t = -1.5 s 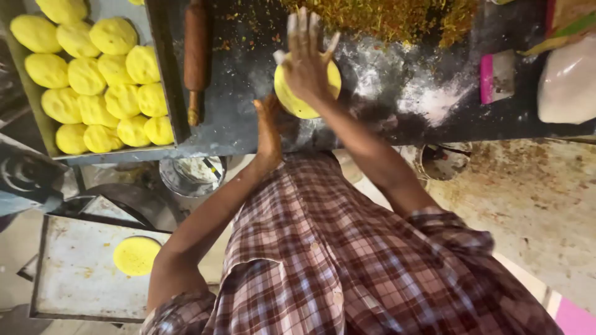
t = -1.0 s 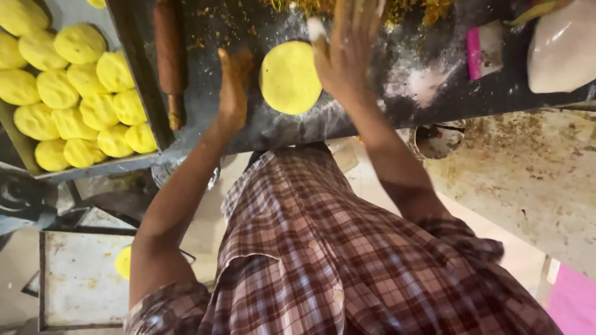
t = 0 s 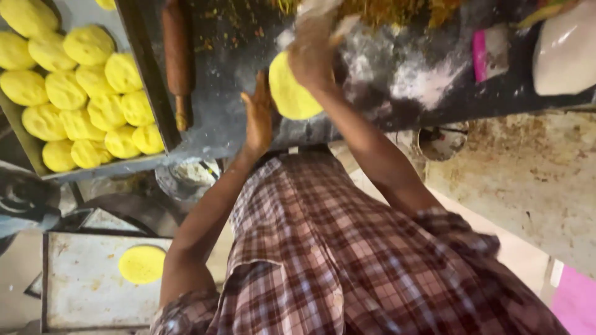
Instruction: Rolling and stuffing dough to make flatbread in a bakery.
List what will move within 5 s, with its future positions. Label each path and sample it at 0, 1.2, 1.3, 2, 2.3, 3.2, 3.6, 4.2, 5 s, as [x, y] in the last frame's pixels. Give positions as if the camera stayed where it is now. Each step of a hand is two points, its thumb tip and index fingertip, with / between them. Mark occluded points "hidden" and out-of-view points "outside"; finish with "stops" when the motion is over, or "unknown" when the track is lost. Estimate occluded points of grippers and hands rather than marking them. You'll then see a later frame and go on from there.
flattened yellow dough disc: [301, 85] [307, 85] [304, 72] [311, 80] [307, 81] [309, 88] [307, 92] [307, 88] [309, 87]
left hand: [240, 93]/[264, 73] [251, 103]/[275, 90] [251, 102]/[277, 91] [260, 91]/[277, 85] [302, 122]/[293, 89] [302, 140]/[308, 113] [299, 142]/[304, 117] [301, 148]/[304, 116] [305, 152]/[308, 118]
right hand: [280, 36]/[299, 2] [307, 35]/outside [301, 52]/[313, 23] [292, 10]/outside [313, 46]/[332, 15] [283, 23]/outside [303, 51]/[324, 14] [288, 11]/outside [312, 28]/outside

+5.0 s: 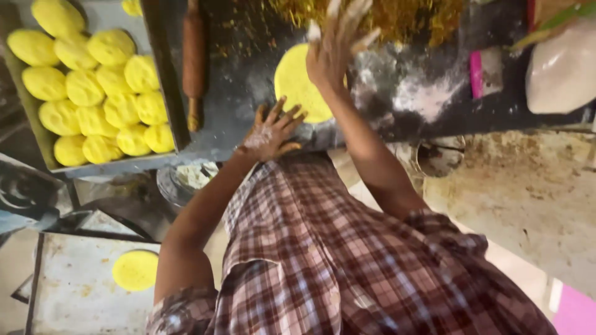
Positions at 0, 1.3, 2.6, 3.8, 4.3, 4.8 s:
flattened yellow dough disc: [309, 83] [283, 108] [37, 315] stops
left hand: [302, 151]/[306, 117] [242, 163]/[223, 164] [115, 315]/[111, 330] [222, 195]/[221, 182] [219, 166]/[215, 151] [214, 154]/[202, 139]
right hand: [313, 30]/outside [298, 92]/[287, 74] [108, 245]/[86, 231] [223, 118]/[205, 93] unknown

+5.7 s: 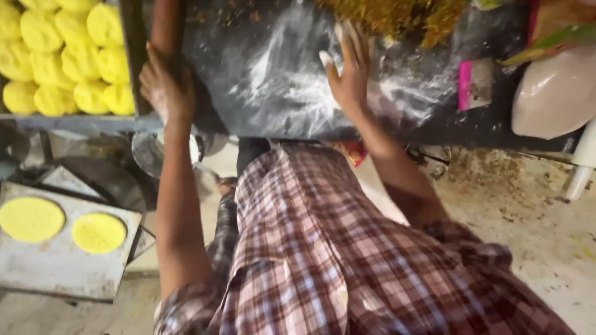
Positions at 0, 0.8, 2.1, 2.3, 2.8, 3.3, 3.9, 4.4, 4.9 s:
yellow dough piece: [105, 25] [180, 38] [288, 77] [290, 86] [290, 93] [286, 99] [281, 66] [283, 84] [277, 87]
wooden rolling pin: [167, 28] [226, 27] [267, 59] [285, 94] [284, 109] [216, 73] [282, 64] [281, 108] [284, 137]
left hand: [191, 79]/[148, 50] [215, 75]/[194, 59] [247, 85]/[229, 64] [271, 100]/[254, 75] [272, 130]/[256, 107] [222, 97]/[196, 87] [263, 62]/[244, 33] [266, 118]/[248, 89] [263, 145]/[252, 126]
right hand: [329, 63]/[344, 28] [196, 45]/[192, 15] [319, 44]/[320, 25] [324, 79]/[327, 70] [324, 117]/[326, 101] [294, 83]/[291, 73] [304, 55]/[310, 17] [304, 129]/[320, 90] [283, 75]/[286, 64]

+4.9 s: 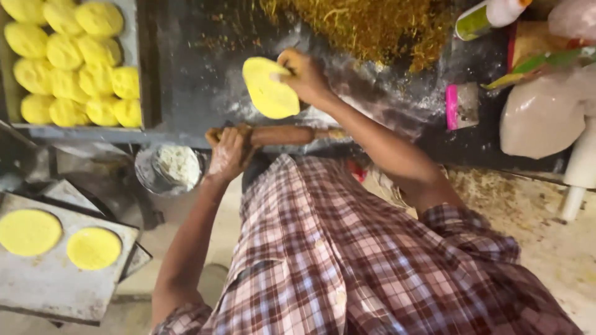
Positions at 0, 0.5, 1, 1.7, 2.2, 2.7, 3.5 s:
yellow dough piece: [270, 88] [276, 85] [276, 86] [254, 105] [261, 103] [265, 100] [273, 91]
wooden rolling pin: [278, 136] [279, 85] [278, 112] [276, 159] [265, 87] [272, 130] [268, 123]
left hand: [258, 146]/[247, 127] [252, 85]/[232, 72] [264, 124]/[239, 95] [250, 171]/[240, 148] [229, 72]/[209, 54] [253, 143]/[233, 120] [247, 136]/[230, 112]
right hand: [276, 78]/[279, 68] [308, 68]/[313, 63] [306, 120]/[318, 100] [273, 88]/[271, 75] [301, 62]/[302, 54] [311, 134]/[312, 122] [316, 102]/[317, 87]

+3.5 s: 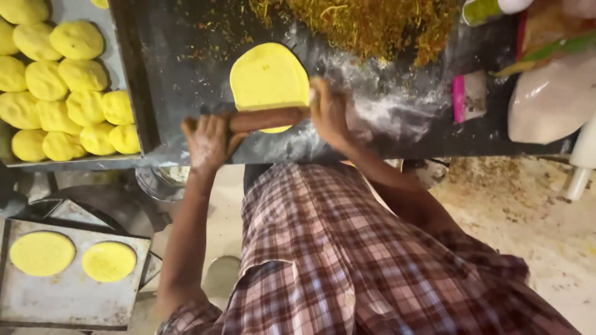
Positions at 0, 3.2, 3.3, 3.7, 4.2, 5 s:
yellow dough piece: [269, 87] [354, 84] [354, 84] [341, 90] [324, 91] [333, 87]
wooden rolling pin: [266, 119] [167, 49] stops
handful of shredded vegetable filling: hidden hidden [444, 16] [328, 90] [322, 90] [331, 86]
left hand: [245, 135]/[226, 111] [296, 109]/[282, 92] [302, 99]/[288, 84] [306, 85]/[311, 62] [299, 73]/[320, 59] [306, 70]/[315, 52]

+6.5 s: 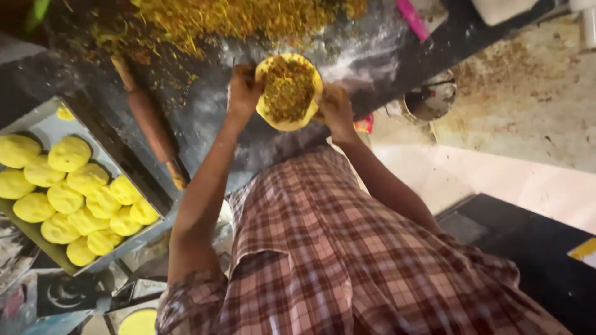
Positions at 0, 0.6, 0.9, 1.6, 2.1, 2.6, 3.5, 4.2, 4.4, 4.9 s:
yellow dough piece: [288, 91] [277, 86] [276, 83] [277, 74] [277, 68] [272, 69] [276, 85] stops
handful of shredded vegetable filling: [288, 89] [277, 85] [275, 83] [274, 70] [273, 64] [268, 68] [274, 99] stops
left hand: [264, 81]/[256, 76] [252, 83]/[251, 78] [263, 79]/[259, 74] [276, 77]/[271, 69] [269, 75]/[266, 69] [264, 74]/[262, 72] [271, 77]/[269, 68] [271, 75]/[273, 65] [273, 74]/[273, 67] [270, 71]/[271, 60]
right hand: [319, 102]/[321, 96] [306, 86]/[304, 79] [282, 82]/[280, 77] [291, 80]/[270, 53] [282, 28]/[271, 27] [256, 55]/[251, 53] [283, 64]/[272, 68] [288, 67]/[275, 70] [292, 56]/[281, 50] [282, 69]/[275, 60]

